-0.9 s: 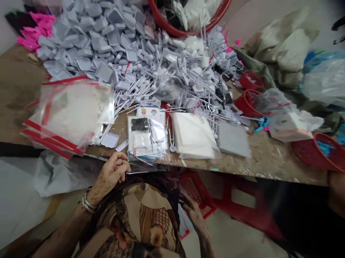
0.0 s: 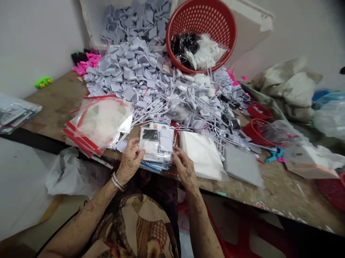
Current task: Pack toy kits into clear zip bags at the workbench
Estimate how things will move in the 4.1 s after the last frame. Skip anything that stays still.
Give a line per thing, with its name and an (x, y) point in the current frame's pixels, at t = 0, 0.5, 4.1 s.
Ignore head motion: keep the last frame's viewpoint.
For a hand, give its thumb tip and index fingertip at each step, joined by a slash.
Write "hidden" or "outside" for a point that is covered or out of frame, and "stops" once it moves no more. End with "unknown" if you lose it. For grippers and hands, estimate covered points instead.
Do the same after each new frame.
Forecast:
filled clear toy kit bag: (157, 144) (160, 146) (10, 105)
left hand: (143, 150)/(141, 157) (151, 150)/(151, 145) (38, 120)/(25, 108)
right hand: (173, 154)/(174, 161) (178, 153)/(180, 148) (166, 170)/(167, 159)

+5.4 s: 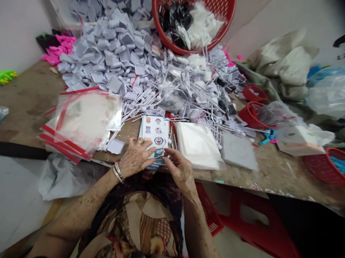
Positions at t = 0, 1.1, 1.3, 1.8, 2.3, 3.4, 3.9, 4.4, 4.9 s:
left hand: (154, 159)/(156, 149) (148, 152)/(148, 155) (148, 149)/(146, 153) (147, 150)/(146, 148) (150, 158)/(157, 149) (151, 155)/(160, 149) stops
right hand: (164, 157)/(163, 150) (166, 156)/(164, 160) (166, 154)/(165, 159) (164, 155)/(162, 151) (153, 166)/(153, 150) (210, 156)/(203, 148) (203, 157)/(195, 152) (208, 155)/(202, 148) (208, 157)/(199, 154)

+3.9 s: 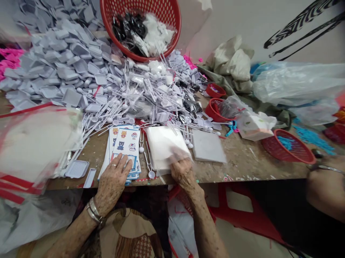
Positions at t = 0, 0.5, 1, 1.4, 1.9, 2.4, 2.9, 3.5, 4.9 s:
blue-edged cartoon sticker sheet: (126, 148) (126, 148) (126, 147) (127, 147) (126, 147) (124, 147) (124, 147) (124, 147) (123, 164)
white paper sheet: (168, 147) (167, 147) (167, 146) (168, 146) (170, 149) (161, 150) (146, 151) (139, 133) (121, 148)
left hand: (120, 170)/(131, 161) (120, 170)/(131, 160) (120, 170)/(131, 161) (120, 169)/(131, 161) (121, 169)/(131, 161) (132, 170)/(136, 153) (137, 155)/(141, 150) (124, 134)/(126, 126) (124, 169)/(126, 166)
right hand: (173, 161)/(166, 157) (178, 158)/(172, 152) (178, 160)/(170, 158) (176, 161)/(170, 163) (179, 169)/(173, 169) unknown

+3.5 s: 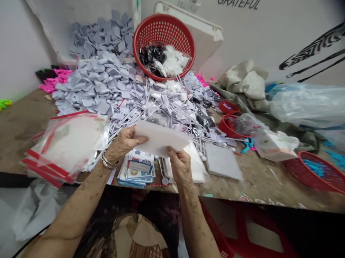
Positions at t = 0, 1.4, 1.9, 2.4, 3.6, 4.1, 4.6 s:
blue-edged cartoon sticker sheet: (140, 165) (140, 167) (159, 160) (167, 183) hidden hidden (117, 203)
white paper sheet: (160, 140) (139, 153) (145, 147) (157, 177) hidden hidden (110, 222)
clear bag with red strip: (73, 144) (73, 144) (73, 144) (73, 144) (73, 144) (73, 138) (113, 151)
left hand: (149, 139)/(149, 133) (141, 172)/(142, 169) (159, 172)/(162, 168) (150, 170)/(150, 167) unknown
right hand: (168, 148)/(164, 144) (149, 172)/(145, 173) unknown

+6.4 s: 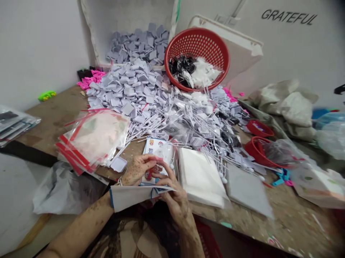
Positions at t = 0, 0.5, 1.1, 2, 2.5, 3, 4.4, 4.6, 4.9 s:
blue-edged cartoon sticker sheet: (155, 191) (152, 190) (154, 193) (178, 201) (180, 206) (168, 204) (167, 195) (172, 194) (174, 198)
white paper sheet: (135, 196) (129, 201) (135, 200) (160, 199) (172, 193) (170, 187) (168, 174) (167, 169) (169, 172)
clear bag with red strip: (157, 162) (157, 160) (158, 157) (158, 152) (159, 157) (162, 170) (167, 167) stops
left hand: (160, 162)/(159, 161) (153, 158)/(153, 160) (150, 158)/(150, 144) (149, 158)/(149, 158) (151, 170)/(156, 163) (156, 174)/(161, 163) (169, 171)/(172, 161) (171, 175)/(176, 166) (171, 179)/(177, 171)
right hand: (162, 188)/(156, 189) (153, 188)/(147, 189) (152, 188)/(150, 192) (177, 192)/(171, 189) (181, 199)/(178, 195) (172, 200)/(166, 203) (172, 192)/(172, 182) (174, 193)/(176, 182) (178, 196)/(186, 189)

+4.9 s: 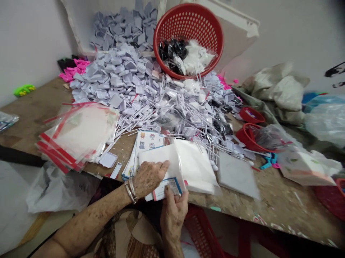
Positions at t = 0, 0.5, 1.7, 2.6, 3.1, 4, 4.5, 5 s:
blue-edged cartoon sticker sheet: (165, 188) hidden (171, 176) (165, 163) (170, 161) (158, 159) (156, 161) (155, 158)
white paper sheet: (160, 163) hidden (159, 157) (162, 145) (168, 144) (152, 143) (144, 150) (145, 147)
clear bag with red strip: (158, 157) (154, 154) (158, 151) (162, 139) (169, 137) (151, 139) (143, 148) (144, 145)
left hand: (162, 171)/(168, 162) (162, 172)/(164, 162) (164, 175)/(169, 165) (151, 168)/(145, 148) (153, 172)/(149, 152) (148, 175)/(147, 178) (155, 175)/(153, 160) (151, 168)/(153, 159)

